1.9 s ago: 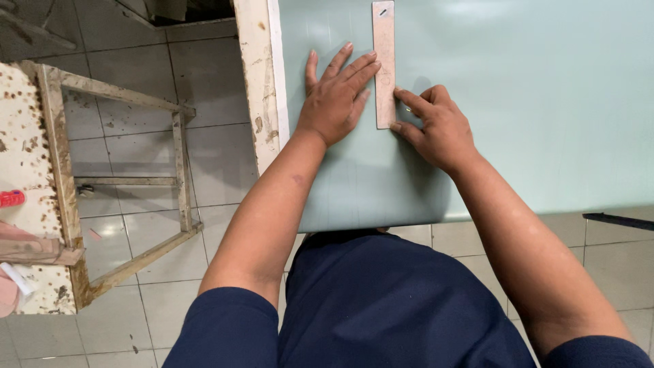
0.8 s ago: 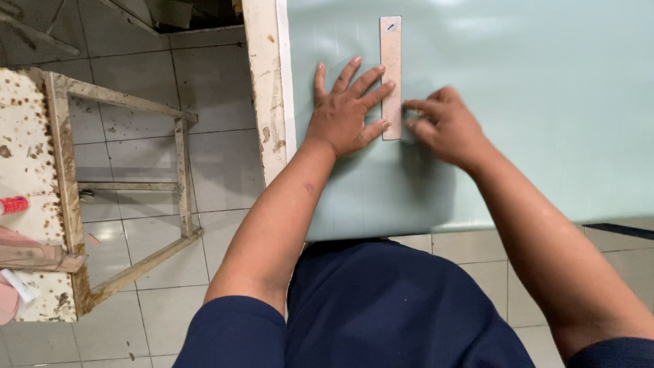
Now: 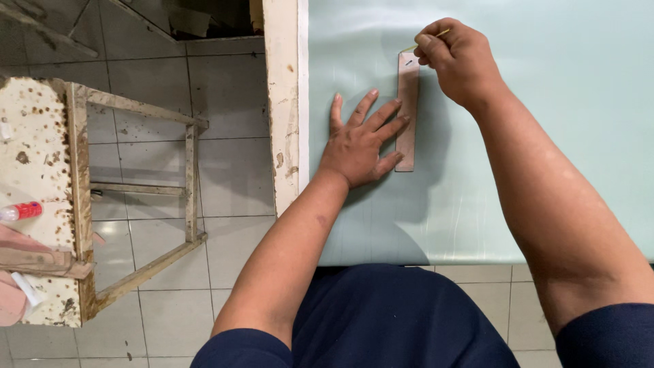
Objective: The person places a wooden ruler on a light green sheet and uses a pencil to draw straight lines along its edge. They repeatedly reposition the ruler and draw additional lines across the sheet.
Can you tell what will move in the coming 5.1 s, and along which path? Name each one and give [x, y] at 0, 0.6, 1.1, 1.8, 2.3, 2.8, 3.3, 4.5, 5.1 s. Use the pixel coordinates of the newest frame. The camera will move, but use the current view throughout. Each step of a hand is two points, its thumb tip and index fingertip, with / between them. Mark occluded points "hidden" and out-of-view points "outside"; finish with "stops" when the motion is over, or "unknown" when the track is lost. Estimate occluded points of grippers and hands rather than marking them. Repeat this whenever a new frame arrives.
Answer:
flat wooden ruler: [407, 111] [407, 111] [407, 111] [433, 115] [429, 114] stops
thin yellow pencil: [426, 40] [429, 122] [421, 175] [449, 158] [441, 159] [442, 161] [439, 162] [461, 55] [450, 183]
left hand: [398, 159]/[405, 121] [400, 156]/[406, 119] [398, 156]/[404, 120] [422, 161]/[428, 120] [404, 127]/[421, 108] [411, 168]/[417, 112] [414, 174]/[417, 117] stops
right hand: [416, 29]/[414, 34] [426, 124]/[429, 121] [418, 180]/[418, 175] [438, 173]/[442, 142] [429, 175]/[434, 142] [426, 173]/[437, 137] [427, 176]/[435, 140] [453, 50]/[454, 52] [448, 187]/[448, 183]

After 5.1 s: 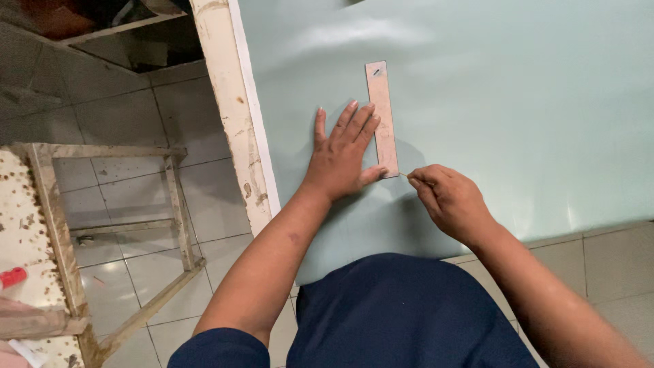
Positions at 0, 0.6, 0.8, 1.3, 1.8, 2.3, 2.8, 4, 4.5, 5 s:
flat wooden ruler: [382, 120] [382, 120] [380, 117] [432, 115] [428, 106] [399, 107] [399, 109] stops
thin yellow pencil: [415, 179] [413, 172] [431, 156] [474, 118] [459, 123] [424, 129] [426, 134] [411, 44] [419, 44] [423, 115]
left hand: [382, 173]/[374, 119] [381, 173]/[374, 117] [384, 168]/[363, 105] [368, 151]/[352, 105] [371, 150]/[362, 108] [397, 145]/[391, 93] [397, 145]/[395, 99] [394, 152]/[396, 116] stops
right hand: [414, 183]/[414, 179] [407, 166]/[407, 165] [405, 141]/[376, 124] [457, 133]/[470, 114] [441, 135]/[440, 127] [403, 139]/[415, 125] [406, 145]/[413, 120] [399, 31]/[396, 35] [406, 36]/[407, 38] [419, 113]/[418, 110]

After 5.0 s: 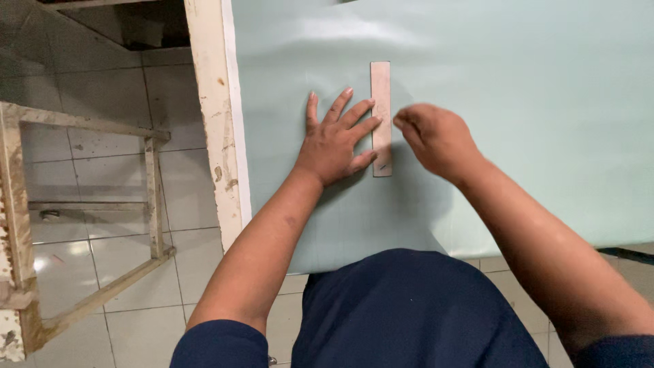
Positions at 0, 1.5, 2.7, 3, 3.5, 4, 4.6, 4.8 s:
flat wooden ruler: [381, 120] [403, 115] [401, 119] stops
thin yellow pencil: [403, 123] [416, 151] [415, 154] [463, 140] [447, 76] [412, 67] [417, 105] [421, 171]
left hand: [373, 157]/[380, 120] [394, 149]/[399, 104] [394, 159]/[396, 118] [390, 161]/[392, 122] [388, 171]/[395, 130] stops
right hand: [399, 121]/[398, 118] [407, 170]/[409, 139] [406, 173]/[409, 141] [465, 115]/[452, 117] [449, 73]/[442, 73] [411, 64]/[405, 64] [414, 106]/[414, 104] [419, 176]/[418, 169]

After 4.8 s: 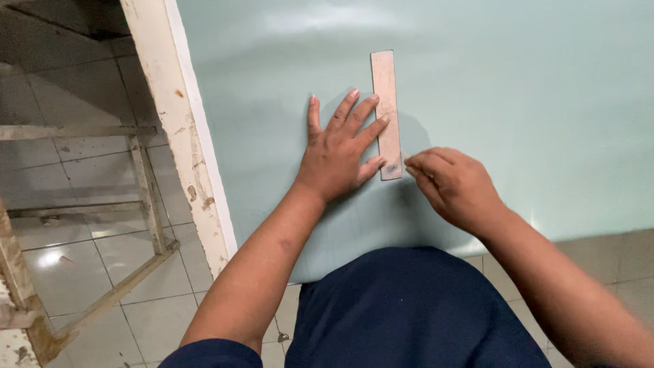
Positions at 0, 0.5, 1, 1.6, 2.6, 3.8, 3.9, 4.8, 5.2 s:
flat wooden ruler: [386, 114] [386, 114] [410, 114] [413, 112] [408, 114] stops
thin yellow pencil: [415, 167] [411, 189] [442, 155] [431, 163] [430, 163] [434, 49] [427, 48] [432, 113] [438, 185]
left hand: [379, 164]/[385, 122] [379, 165]/[385, 122] [401, 163]/[405, 113] [395, 145]/[402, 113] [405, 166]/[402, 112] stops
right hand: [413, 172]/[411, 164] [412, 198]/[408, 190] [432, 169]/[433, 143] [418, 179]/[421, 142] [418, 179]/[420, 143] [427, 47]/[430, 45] [422, 48]/[421, 47] [429, 115]/[432, 111] [436, 188]/[435, 184]

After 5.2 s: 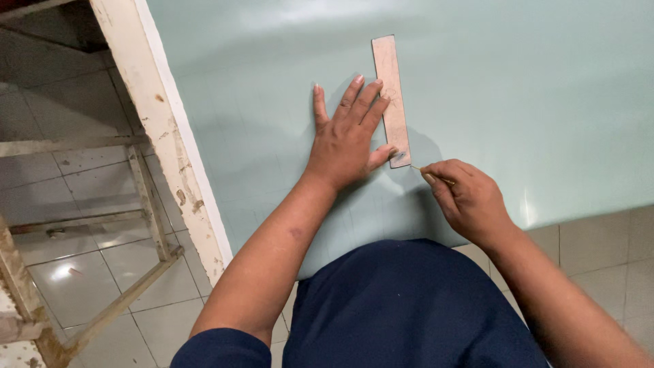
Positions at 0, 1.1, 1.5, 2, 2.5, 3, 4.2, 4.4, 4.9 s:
flat wooden ruler: [391, 101] [443, 97] [412, 99] stops
thin yellow pencil: [429, 174] [483, 102] [443, 116] [437, 114] [437, 113] [441, 130] [472, 88] [461, 79] [425, 18]
left hand: [393, 153]/[386, 99] [367, 141]/[363, 111] [401, 138]/[399, 87] [407, 137]/[400, 82] [407, 139]/[400, 84] [403, 135]/[404, 84] [406, 142]/[402, 83] stops
right hand: [428, 177]/[427, 172] [459, 118]/[474, 91] [418, 120]/[428, 127] [415, 123]/[432, 107] [419, 126]/[422, 99] [427, 148]/[420, 112] [469, 81]/[452, 82] [465, 49]/[451, 54] [430, 11]/[419, 14]

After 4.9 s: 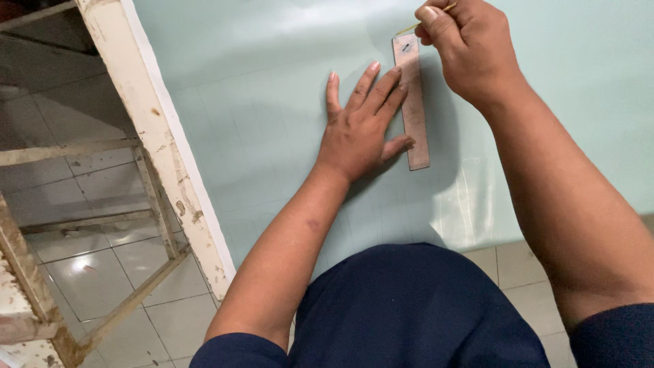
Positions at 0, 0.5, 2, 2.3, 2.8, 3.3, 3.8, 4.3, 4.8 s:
flat wooden ruler: [412, 102] [412, 102] [412, 102] [412, 102] [441, 90] [438, 85] [437, 82] stops
thin yellow pencil: [426, 19] [441, 23] [441, 165] [493, 137] [480, 126] [470, 127] [472, 126] [471, 128] [511, 108]
left hand: [410, 146]/[404, 88] [410, 146]/[404, 89] [416, 130]/[410, 71] [415, 126]/[411, 64] [436, 122]/[429, 51] [430, 120]/[426, 54] [428, 119]/[428, 60] [430, 121]/[429, 63] [430, 124]/[433, 74]
right hand: [432, 12]/[420, 15] [440, 19]/[444, 25] [434, 168]/[437, 164] [499, 124]/[489, 131] [455, 138]/[456, 106] [448, 141]/[448, 107] [448, 141]/[450, 108] [449, 144]/[449, 109] [503, 88]/[493, 80]

